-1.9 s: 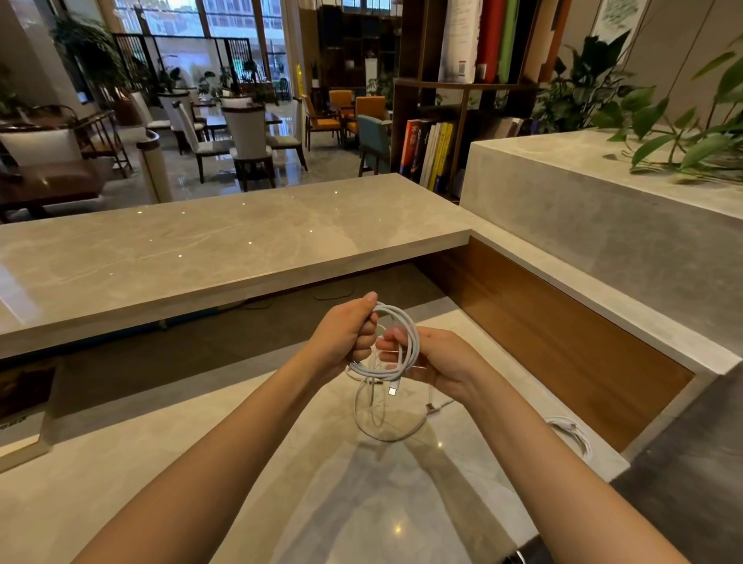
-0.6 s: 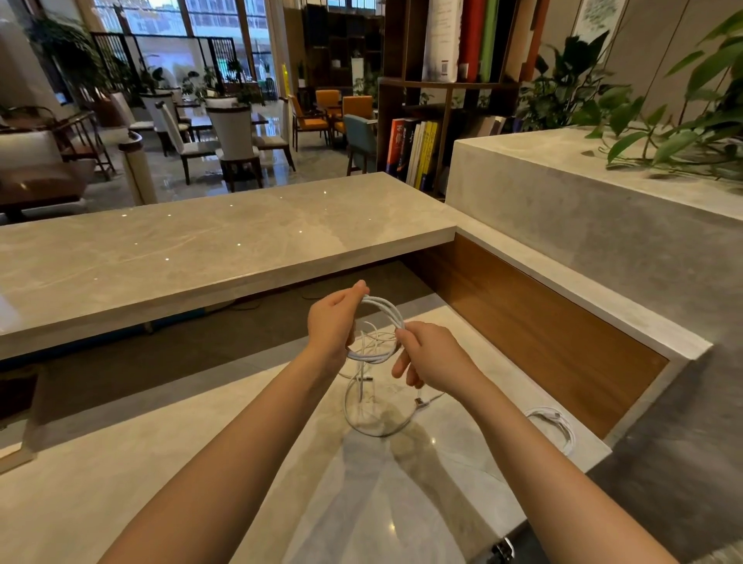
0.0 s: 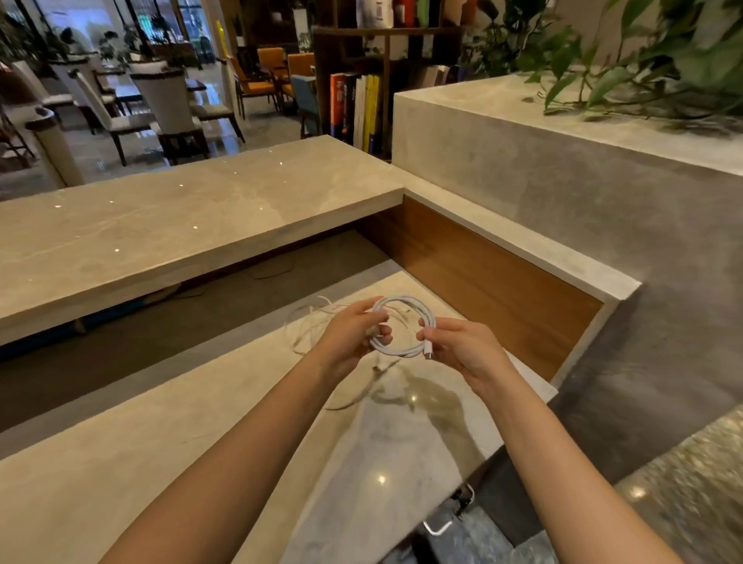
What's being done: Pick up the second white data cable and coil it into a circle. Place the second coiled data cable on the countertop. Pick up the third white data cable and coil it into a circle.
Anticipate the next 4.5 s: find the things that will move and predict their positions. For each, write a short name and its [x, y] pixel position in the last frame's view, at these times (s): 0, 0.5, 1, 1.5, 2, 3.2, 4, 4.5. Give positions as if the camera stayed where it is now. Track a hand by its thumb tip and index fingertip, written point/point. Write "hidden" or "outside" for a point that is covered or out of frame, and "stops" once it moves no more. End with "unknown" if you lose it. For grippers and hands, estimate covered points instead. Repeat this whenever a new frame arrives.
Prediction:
white data cable: [402, 327] [506, 371] [504, 374] [482, 381] stops
white data cable: [344, 357] [344, 357] [344, 357] [344, 357] [343, 325] [389, 267] [321, 216] [311, 214]
left hand: [388, 314]/[394, 303] [483, 373]/[480, 359] [473, 355]/[461, 348] [385, 361]/[388, 354] [353, 238]/[350, 267] [295, 198]/[301, 229] [228, 143]/[226, 154] [286, 187]/[301, 212]
right hand: [422, 337]/[416, 333] [530, 383]/[523, 383] [521, 384]/[524, 395] [424, 369]/[419, 340] [360, 260]/[358, 275] [306, 196]/[305, 199] [360, 262]/[352, 289] [266, 190]/[269, 178]

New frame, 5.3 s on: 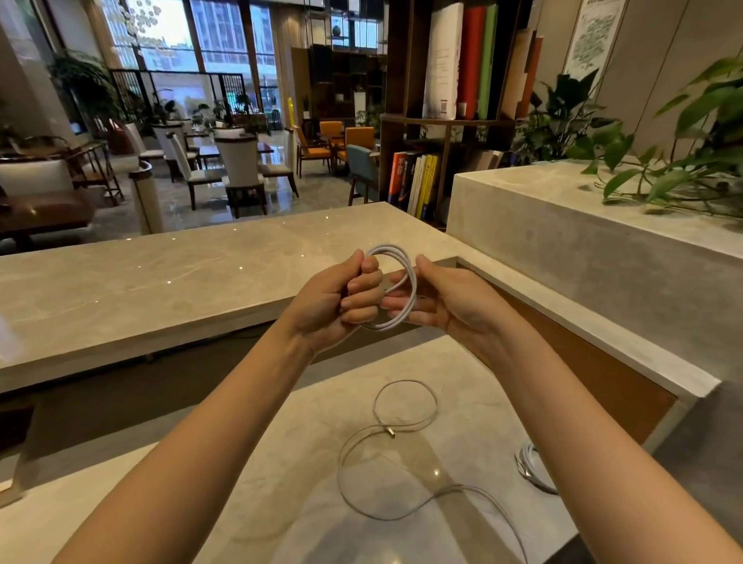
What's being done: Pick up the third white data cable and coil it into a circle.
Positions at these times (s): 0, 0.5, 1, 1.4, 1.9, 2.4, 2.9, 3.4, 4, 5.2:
white data cable: [388, 286] [396, 293] [398, 310] [397, 318] [391, 317] [380, 325] [375, 307] [387, 312] [409, 321] [385, 331]
left hand: [366, 254]/[372, 270] [377, 259]/[399, 273] [381, 285]/[398, 293] [383, 295]/[397, 301] [363, 298]/[378, 302] [348, 286]/[363, 299] [346, 285]/[362, 288] [363, 301]/[373, 306] [383, 307]/[397, 308] [384, 312]/[374, 324]
right hand: [411, 262]/[388, 281] [414, 279]/[402, 274] [416, 301]/[406, 291] [408, 332]/[397, 318] [428, 300]/[416, 313] [436, 339]/[430, 357] [414, 345]/[409, 364] [377, 349]/[365, 342] [411, 326]/[408, 341] [395, 309]/[405, 313]

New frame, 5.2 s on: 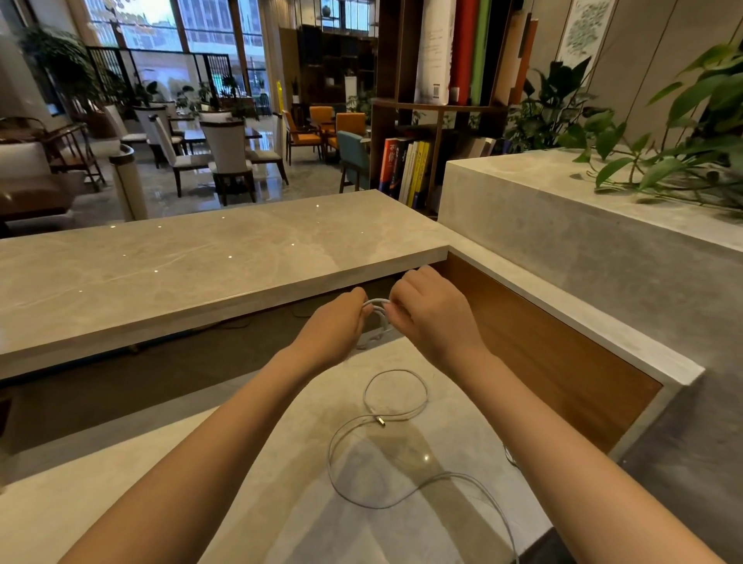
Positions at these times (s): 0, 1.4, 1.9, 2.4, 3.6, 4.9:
white data cable: [375, 321] [375, 319] [373, 313] [368, 317] [384, 325] [497, 383]
left hand: [374, 301]/[364, 314] [371, 290]/[376, 291] [362, 277]/[367, 258] [347, 289]/[359, 294] [356, 297]/[377, 301] [473, 366]/[480, 373]
right hand: [385, 299]/[396, 303] [366, 313]/[363, 316] [400, 298]/[396, 312] [400, 324]/[396, 326] [398, 323]/[390, 326] [517, 386]/[511, 389]

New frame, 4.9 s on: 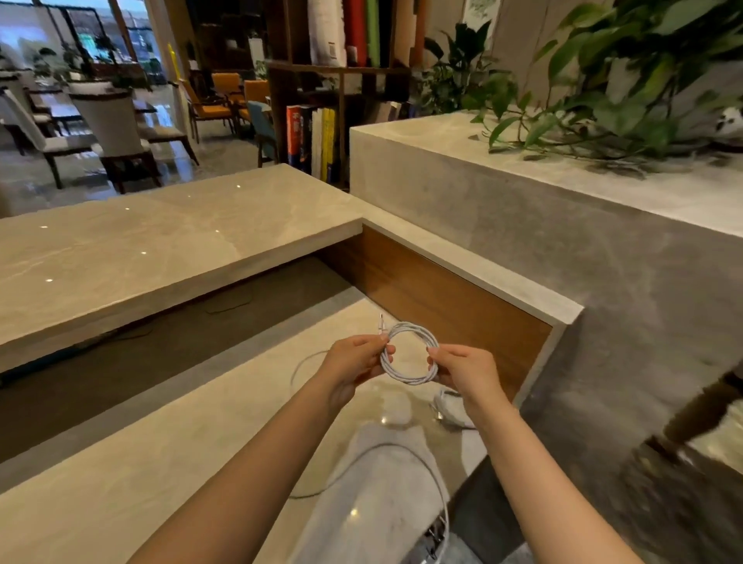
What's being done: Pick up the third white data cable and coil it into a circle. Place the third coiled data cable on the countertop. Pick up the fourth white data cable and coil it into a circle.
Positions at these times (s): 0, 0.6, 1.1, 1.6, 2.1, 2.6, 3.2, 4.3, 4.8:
white data cable: [409, 352] [466, 399] [453, 405] stops
white data cable: [369, 448] [369, 448] [369, 448] [311, 425] [271, 410] [319, 355] [274, 345] [276, 297] [304, 318]
left hand: [388, 339]/[395, 345] [443, 394]/[438, 382] [337, 392]/[336, 377] [302, 403]/[301, 399] [240, 346]/[248, 350] [202, 260]/[210, 261] [317, 311]/[321, 338] [317, 279]/[333, 278] [310, 290]/[317, 324]
right hand: [430, 351]/[425, 355] [485, 400]/[485, 395] [436, 417]/[431, 412] [349, 427]/[349, 416] [308, 320]/[291, 326] [360, 294]/[350, 304] [293, 325]/[306, 325] [311, 319]/[312, 315] [366, 308]/[358, 320]

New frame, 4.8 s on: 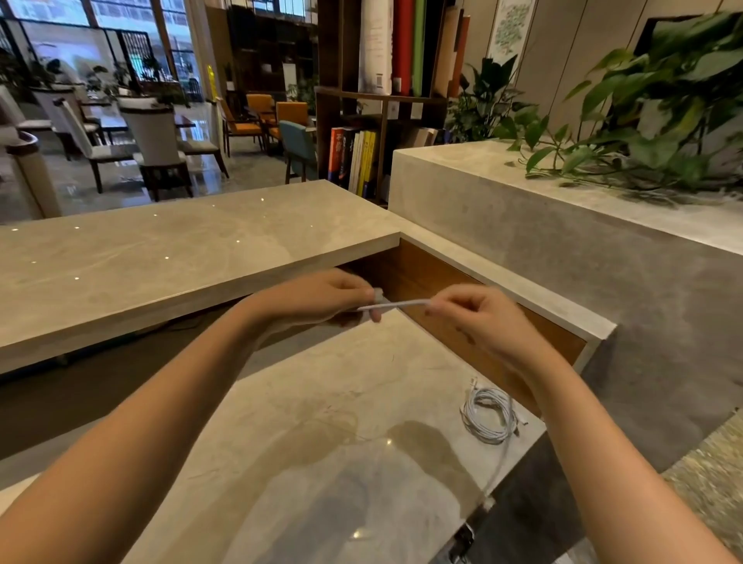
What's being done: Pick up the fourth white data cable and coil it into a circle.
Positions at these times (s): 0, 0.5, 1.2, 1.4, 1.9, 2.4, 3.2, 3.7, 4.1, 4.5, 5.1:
white data cable: [389, 303] [361, 281] [364, 281] [373, 279] [374, 278] [361, 278] [350, 292] [310, 268] [323, 287] [343, 299] [356, 320]
left hand: [379, 286]/[382, 317] [343, 243]/[361, 259] [330, 255]/[369, 266] [352, 262]/[376, 263] [353, 261]/[369, 275] [334, 253]/[347, 265] [326, 260]/[341, 266] [278, 251]/[293, 259] [290, 268]/[308, 270] [324, 283]/[335, 290] [339, 293]/[344, 305]
right hand: [427, 305]/[419, 315] [404, 286]/[389, 296] [378, 280]/[366, 286] [386, 279]/[381, 283] [392, 277]/[397, 281] [377, 282]/[378, 289] [409, 296]/[404, 321] [400, 301]/[384, 315] [362, 328]/[352, 324] [355, 293]/[346, 293] [365, 325]/[363, 330]

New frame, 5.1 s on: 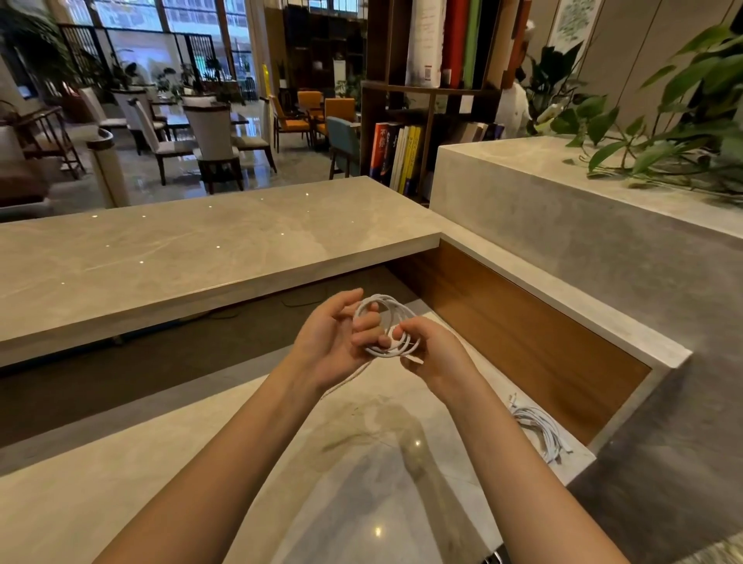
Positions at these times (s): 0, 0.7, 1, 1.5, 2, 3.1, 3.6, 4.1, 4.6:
white data cable: [387, 327] [376, 343] [370, 346] [343, 356] [339, 351] [351, 357] [360, 345] [367, 343] [375, 339]
left hand: [371, 296]/[375, 310] [389, 329]/[388, 321] [378, 343]/[380, 334] [355, 321]/[359, 345] [338, 307]/[351, 338] [347, 339]/[346, 352] [357, 309]/[368, 315] [364, 302]/[368, 330] [361, 313]/[381, 323]
right hand: [396, 331]/[394, 336] [373, 308]/[380, 307] [365, 306]/[365, 307] [386, 273]/[387, 274] [348, 331]/[349, 334] [361, 328]/[362, 346] [369, 326]/[361, 321] [366, 338]/[364, 309] [378, 297]/[367, 310]

